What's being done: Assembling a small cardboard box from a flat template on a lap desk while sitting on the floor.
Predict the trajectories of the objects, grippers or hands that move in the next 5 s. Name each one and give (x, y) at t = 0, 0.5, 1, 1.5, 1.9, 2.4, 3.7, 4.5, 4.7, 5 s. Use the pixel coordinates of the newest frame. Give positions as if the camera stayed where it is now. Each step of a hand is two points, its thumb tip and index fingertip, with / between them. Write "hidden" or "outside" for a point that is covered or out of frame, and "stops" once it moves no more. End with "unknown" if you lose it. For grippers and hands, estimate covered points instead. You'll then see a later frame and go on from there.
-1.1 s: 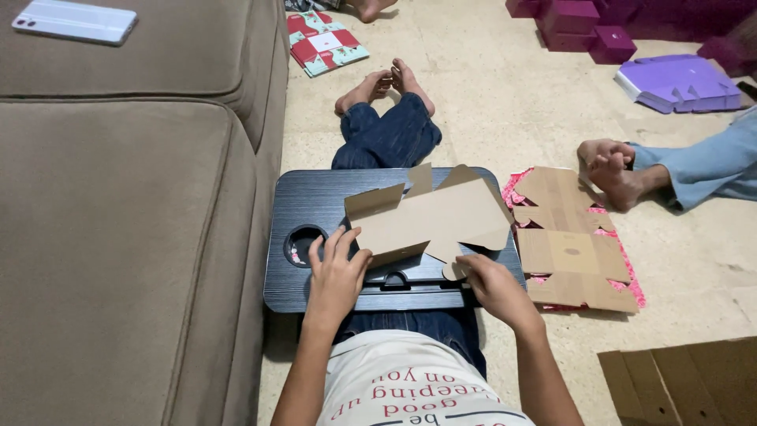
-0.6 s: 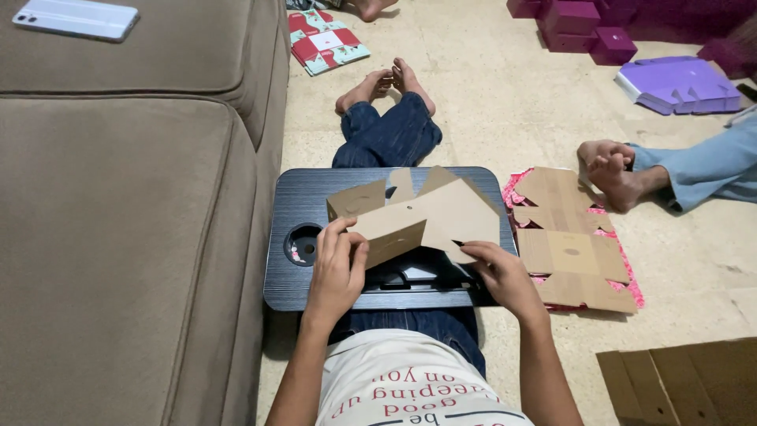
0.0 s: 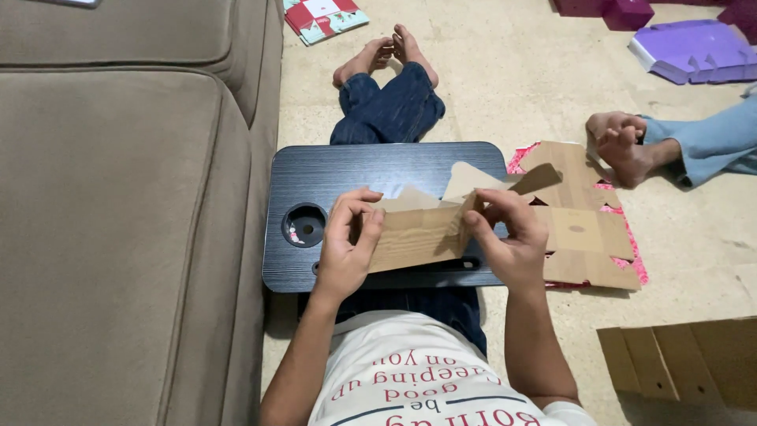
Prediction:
brown wood-grain cardboard box: (426, 225) (427, 221) (425, 217) (442, 166) (460, 169) (449, 188) (430, 176) (443, 191) (427, 208) (407, 191)
left hand: (379, 213)/(372, 219) (379, 212)/(374, 219) (389, 219)/(380, 224) (423, 250)/(417, 244) (410, 219)/(425, 196) (406, 183)/(414, 175) (398, 222)/(405, 217) (417, 239)/(419, 243) (402, 222)/(373, 192) (367, 184)/(362, 158)
right hand: (470, 212)/(482, 188) (437, 216)/(442, 202) (428, 233)/(421, 220) (444, 220)/(452, 213) (439, 213)/(448, 211) (446, 212)/(449, 214) (458, 214)/(462, 220) (408, 184)/(422, 186) (391, 199)/(409, 204) (380, 203)/(387, 201)

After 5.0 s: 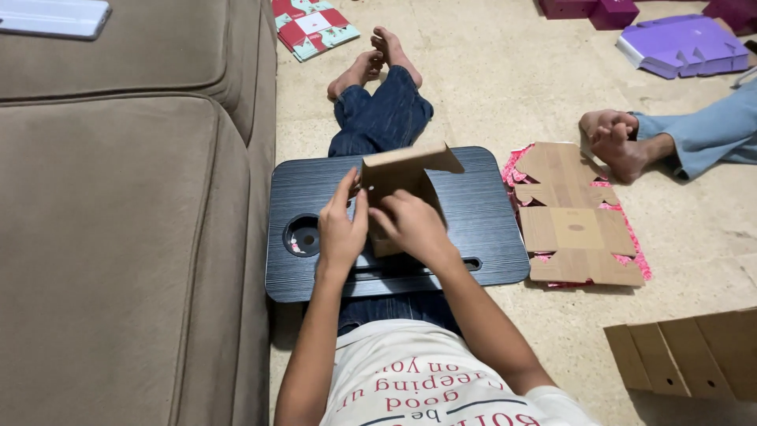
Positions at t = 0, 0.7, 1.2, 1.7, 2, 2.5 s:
left hand: (362, 194)/(356, 169) (356, 183)/(361, 161) (360, 192)/(364, 171) (357, 192)/(363, 170) (358, 194)/(363, 172) (358, 205)/(362, 184)
right hand: (377, 212)/(383, 210) (444, 178)/(436, 165) (444, 194)/(437, 176) (443, 196)/(435, 179) (443, 197)/(436, 179) (441, 204)/(434, 187)

